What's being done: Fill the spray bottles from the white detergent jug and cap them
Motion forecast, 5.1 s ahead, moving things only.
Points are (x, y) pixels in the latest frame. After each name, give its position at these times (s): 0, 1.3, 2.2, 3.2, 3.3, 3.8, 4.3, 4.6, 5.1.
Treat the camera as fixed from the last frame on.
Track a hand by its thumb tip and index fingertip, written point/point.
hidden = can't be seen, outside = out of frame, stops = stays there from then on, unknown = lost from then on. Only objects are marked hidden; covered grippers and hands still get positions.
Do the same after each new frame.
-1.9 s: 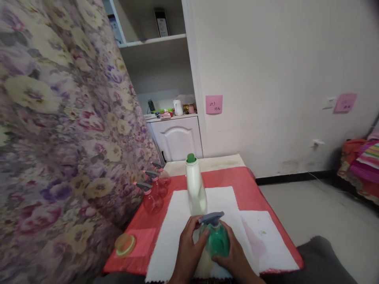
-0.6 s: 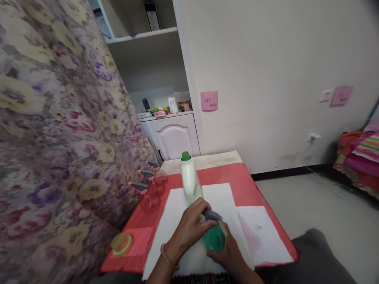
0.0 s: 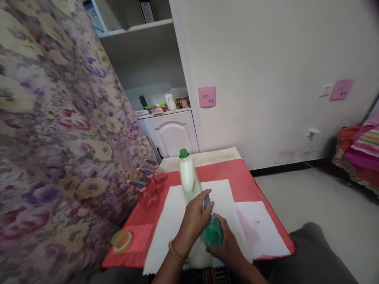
grey spray head with green trigger and tube: (207, 205) (207, 209) (206, 209) (203, 208) (202, 206) (193, 204) (181, 203) (168, 201) (123, 214)
left hand: (211, 203)/(212, 190) (215, 219)/(208, 217) (213, 220)/(209, 216) (213, 218)/(208, 212) (211, 216)/(208, 209) (200, 215)/(199, 206) (188, 213)/(186, 203) (175, 212)/(176, 201) (134, 218)/(131, 209)

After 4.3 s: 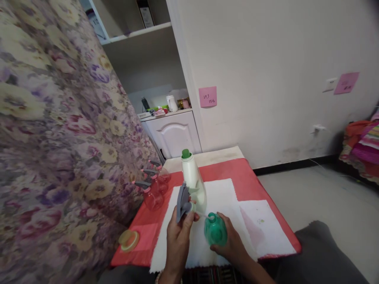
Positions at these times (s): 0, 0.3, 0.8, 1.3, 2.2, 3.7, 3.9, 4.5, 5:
green translucent spray bottle: (216, 230) (216, 231) (216, 233) (216, 234) (216, 198) (198, 152) (198, 152) (196, 150) (195, 149)
grey spray head with green trigger and tube: (184, 202) (171, 200) (128, 213) (172, 228) (189, 235) stops
left hand: (191, 212)/(189, 202) (178, 210)/(179, 200) (139, 216)/(136, 208) (173, 236)/(176, 222) (177, 245)/(188, 223) stops
right hand: (215, 247)/(218, 215) (215, 247)/(218, 215) (215, 248)/(219, 216) (215, 248)/(219, 217) (213, 208)/(219, 184) (205, 159)/(195, 143) (206, 158)/(195, 143) (206, 156)/(193, 142) (206, 153)/(192, 141)

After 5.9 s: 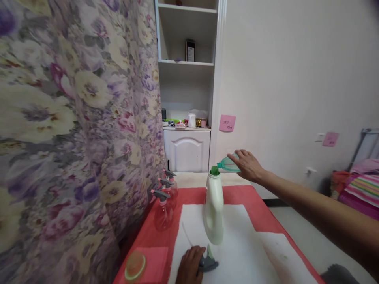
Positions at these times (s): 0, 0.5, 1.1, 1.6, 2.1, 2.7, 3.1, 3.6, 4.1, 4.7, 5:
green translucent spray bottle: (229, 163) (230, 163) (230, 162) (230, 162) (228, 161) (226, 160) (224, 161) (220, 163) (220, 164) (224, 165) (233, 174)
right hand: (240, 168)/(228, 156) (240, 167)/(228, 155) (241, 165)/(228, 154) (241, 164)/(228, 154) (240, 162)/(226, 154) (237, 160)/(223, 154) (232, 160)/(219, 155) (224, 162)/(215, 159) (226, 163)/(215, 161) (233, 167)/(218, 161) (238, 184)/(233, 165)

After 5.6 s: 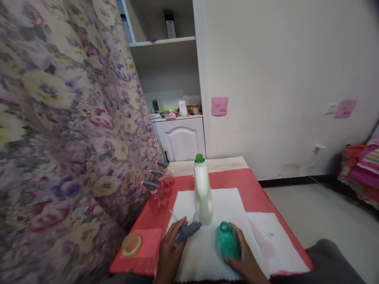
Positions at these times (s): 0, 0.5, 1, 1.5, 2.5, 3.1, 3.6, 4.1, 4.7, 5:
grey spray head with green trigger and tube: (187, 231) (175, 198) (202, 197) (218, 203) (224, 215) (226, 215) (225, 216) (225, 215) (228, 213) (227, 213)
left hand: (185, 235)/(186, 220) (182, 204)/(184, 207) (207, 206)/(210, 212) (224, 210)/(225, 213) (228, 225)/(226, 219) (230, 227)/(228, 217) (231, 227)/(228, 219) (224, 231)/(224, 219) (231, 210)/(227, 218) (231, 210)/(228, 217)
right hand: (227, 257)/(230, 224) (226, 258)/(229, 224) (227, 257)/(229, 223) (228, 257)/(229, 223) (228, 257)/(230, 222) (230, 257)/(228, 221) (239, 232)/(235, 216) (227, 227)/(223, 221) (226, 227)/(225, 221) (225, 226)/(227, 219)

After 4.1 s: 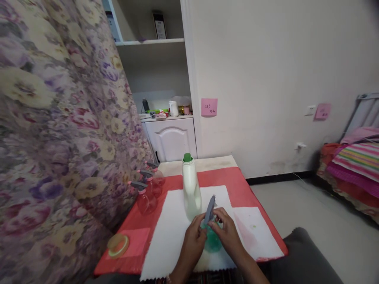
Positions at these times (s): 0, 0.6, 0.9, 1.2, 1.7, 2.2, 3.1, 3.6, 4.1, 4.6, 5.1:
green translucent spray bottle: (213, 238) (211, 238) (210, 238) (211, 238) (212, 239) (212, 239) (212, 239) (212, 240) (213, 237) (215, 241) (207, 245)
grey spray head with green trigger and tube: (210, 211) (211, 210) (212, 209) (212, 209) (212, 209) (212, 209) (212, 208) (213, 209) (211, 211) (212, 215) (203, 222)
left hand: (208, 226)/(209, 215) (214, 206)/(211, 213) (214, 206)/(212, 213) (214, 206)/(211, 213) (214, 206)/(211, 212) (214, 207)/(212, 214) (214, 206)/(212, 213) (214, 207)/(212, 214) (201, 223)/(207, 219) unknown
right hand: (211, 223)/(208, 217) (210, 222)/(210, 217) (210, 221)/(212, 216) (211, 222)/(210, 215) (210, 223)/(211, 215) (210, 223)/(209, 211) (209, 223)/(209, 213) (210, 223)/(209, 213) (215, 250)/(220, 222) (217, 251)/(220, 227) (217, 255)/(215, 230)

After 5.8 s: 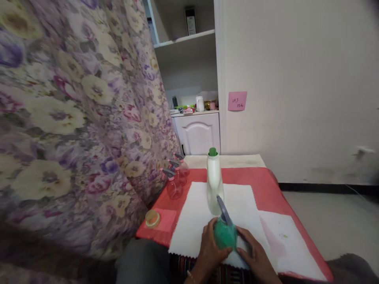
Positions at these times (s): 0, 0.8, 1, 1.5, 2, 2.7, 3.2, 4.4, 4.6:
green translucent spray bottle: (225, 235) (171, 203) (169, 202) stops
grey spray head with green trigger and tube: (223, 210) (166, 186) (164, 184) (162, 186) stops
left hand: (228, 251)/(218, 219) (178, 203)/(165, 201) (177, 202)/(164, 199) (175, 202)/(159, 199) (175, 203)/(157, 204) (185, 217)/(173, 209) (198, 228)/(193, 214) unknown
right hand: (237, 247)/(235, 228) (237, 248)/(233, 234) (236, 248)/(233, 234) (236, 249)/(232, 236) (236, 250)/(232, 236) (236, 246)/(233, 233) (240, 247)/(233, 232) (240, 248)/(234, 242) (239, 250)/(234, 244)

